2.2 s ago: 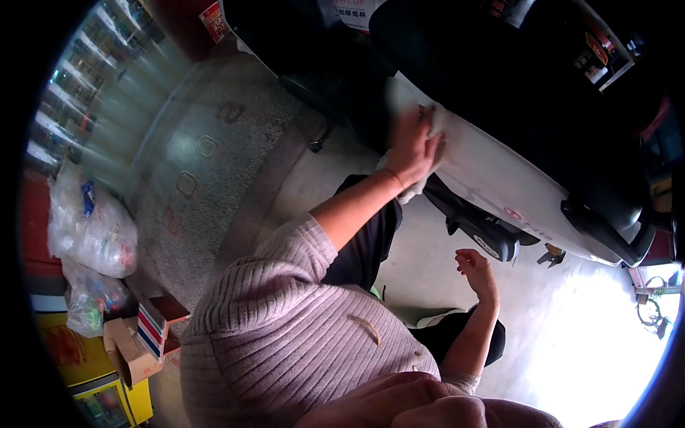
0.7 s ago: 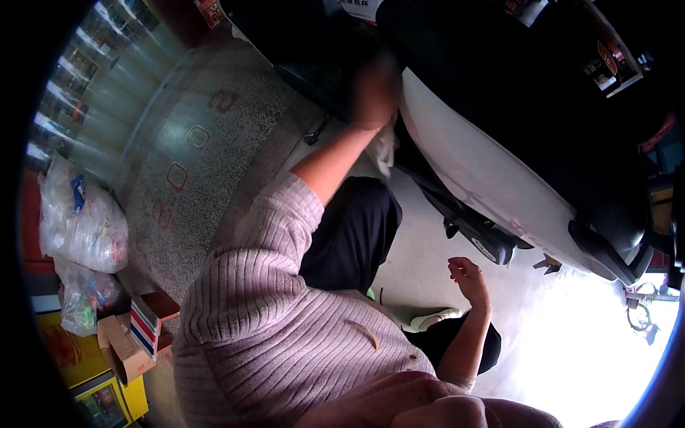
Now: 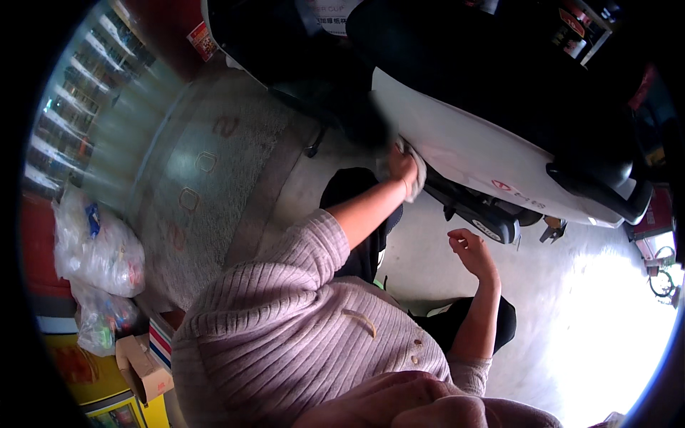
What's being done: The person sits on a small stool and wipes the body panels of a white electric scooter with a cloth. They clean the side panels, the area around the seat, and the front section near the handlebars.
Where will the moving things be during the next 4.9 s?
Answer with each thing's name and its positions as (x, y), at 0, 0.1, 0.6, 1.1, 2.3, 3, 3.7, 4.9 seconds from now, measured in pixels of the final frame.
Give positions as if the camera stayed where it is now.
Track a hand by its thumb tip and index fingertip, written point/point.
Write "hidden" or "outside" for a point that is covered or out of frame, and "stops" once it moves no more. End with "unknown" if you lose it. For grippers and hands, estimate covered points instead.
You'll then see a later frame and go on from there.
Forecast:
off-white cleaning cloth: (413, 169) (431, 197) (464, 231) (476, 226) (545, 217) (580, 228) (599, 217) (578, 228)
left hand: (408, 152)/(401, 137) (432, 182)/(428, 169) (464, 181)/(491, 195) (489, 206)/(500, 193) (534, 84)/(545, 72) (534, 89)/(546, 75) (536, 99)/(548, 84) (541, 104)/(553, 87)
right hand: (451, 241)/(450, 234) (456, 244)/(455, 238) (502, 246)/(496, 239) (473, 244)/(471, 232) (571, 213)/(562, 198) (571, 214)/(585, 217) (611, 188)/(612, 182) (556, 207)/(568, 192)

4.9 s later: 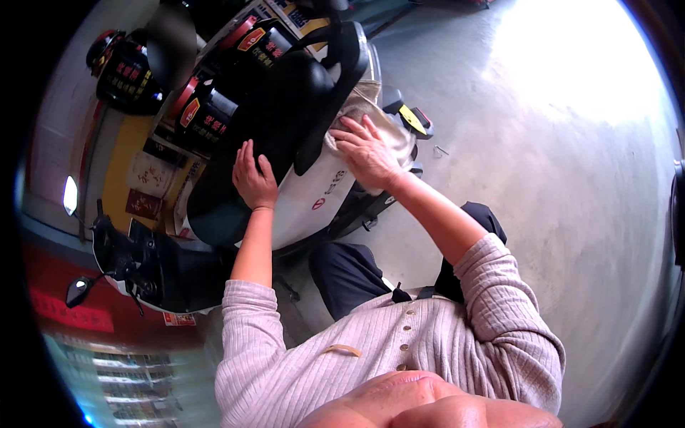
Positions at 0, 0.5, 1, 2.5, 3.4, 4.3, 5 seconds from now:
off-white cleaning cloth: (377, 131) (376, 103) (375, 107) (390, 81) (413, 121) (389, 70) (385, 97)
right hand: (348, 157)/(335, 143) (353, 77)/(354, 53) (359, 83)/(360, 65) (362, 34)/(365, 30) (396, 68)/(394, 66) (357, 42)/(351, 35) (358, 39)/(357, 39)

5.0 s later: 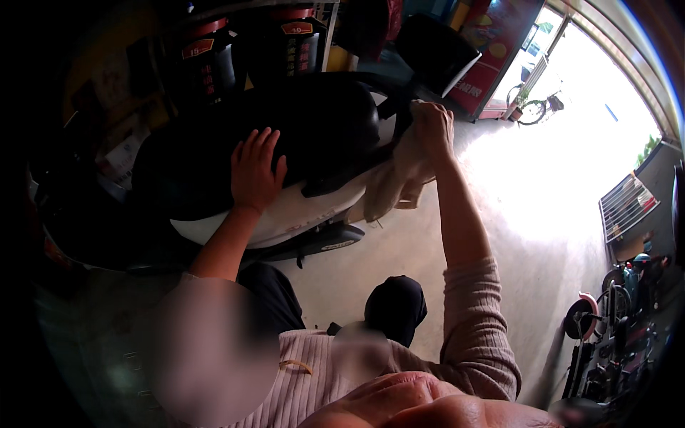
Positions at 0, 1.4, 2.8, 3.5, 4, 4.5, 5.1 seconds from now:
off-white cleaning cloth: (400, 169) (381, 210) (416, 143) (410, 135) (436, 233) (419, 229) (376, 173)
left hand: (280, 156)/(276, 131) (288, 153)/(281, 129) (289, 158)/(280, 131) (294, 158)/(286, 132) (285, 154)/(279, 129) (323, 150)/(331, 124) (339, 169)/(351, 141)
right hand: (416, 114)/(412, 112) (396, 152)/(390, 143) (392, 72)/(396, 67) (394, 93)/(396, 87) (462, 201)/(453, 199) (446, 208)/(438, 204) (372, 153)/(369, 158)

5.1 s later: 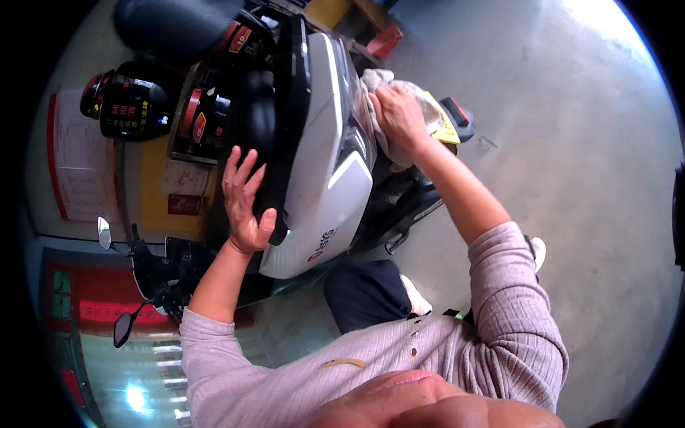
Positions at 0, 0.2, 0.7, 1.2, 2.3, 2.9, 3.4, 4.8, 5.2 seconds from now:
off-white cleaning cloth: (398, 116) (394, 114) (397, 107) (404, 114) (410, 145) (401, 133) (427, 147) (367, 174) (398, 211)
left hand: (273, 210)/(265, 166) (271, 214)/(263, 169) (272, 213)/(265, 169) (277, 198)/(270, 161) (273, 200)/(274, 166) (269, 199)/(273, 169) (255, 198)/(250, 156) (248, 206)/(227, 152) (248, 201)/(224, 149)
right hand: (368, 100)/(376, 104) (368, 110)/(377, 106) (360, 94)/(361, 91) (379, 140)/(378, 129) (394, 128)/(396, 117) (382, 141)/(371, 128) (385, 145)/(377, 129) (369, 134)/(355, 132) (394, 169)/(378, 180)

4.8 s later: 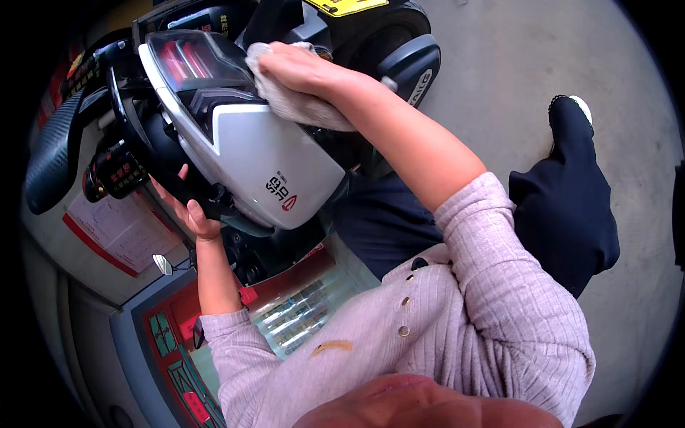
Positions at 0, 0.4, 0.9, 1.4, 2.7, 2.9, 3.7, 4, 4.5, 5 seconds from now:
off-white cleaning cloth: (294, 98) (340, 122) (339, 46) (350, 44) (362, 59) (392, 104) (376, 89) (410, 53) (398, 37) (454, 41)
right hand: (259, 66)/(261, 68) (300, 82)/(302, 100) (273, 67)/(277, 62) (278, 60)/(286, 63) (330, 56)/(331, 48) (353, 78)/(356, 76) (353, 46)/(358, 32) (411, 16)/(405, 9) (359, 35)/(358, 23) (401, 34)/(401, 26)

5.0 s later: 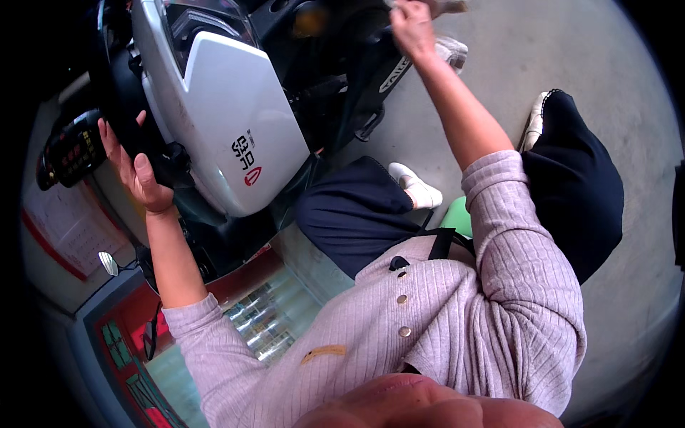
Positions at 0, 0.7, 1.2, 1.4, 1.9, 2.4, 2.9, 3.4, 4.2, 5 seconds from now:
off-white cleaning cloth: (437, 30) (368, 155) (345, 103) (359, 101) (349, 164) (338, 102) (338, 91) (362, 105) (351, 101) (342, 93)
left hand: (139, 161)/(112, 124) (138, 161)/(129, 117) (137, 164)/(121, 121) (141, 160)/(126, 118) (138, 160)/(136, 116) (139, 164)/(110, 125) (137, 169)/(110, 127) (138, 161)/(109, 122) (137, 162)/(113, 121) (136, 177)/(123, 132)
right hand: (386, 18)/(385, 11) (356, 113)/(351, 111) (322, 75)/(328, 76) (328, 89)/(334, 79) (336, 124)/(334, 125) (324, 114)/(321, 96) (289, 95)/(290, 96) (333, 110)/(334, 102) (336, 103)/(337, 98) (313, 66)/(316, 63)

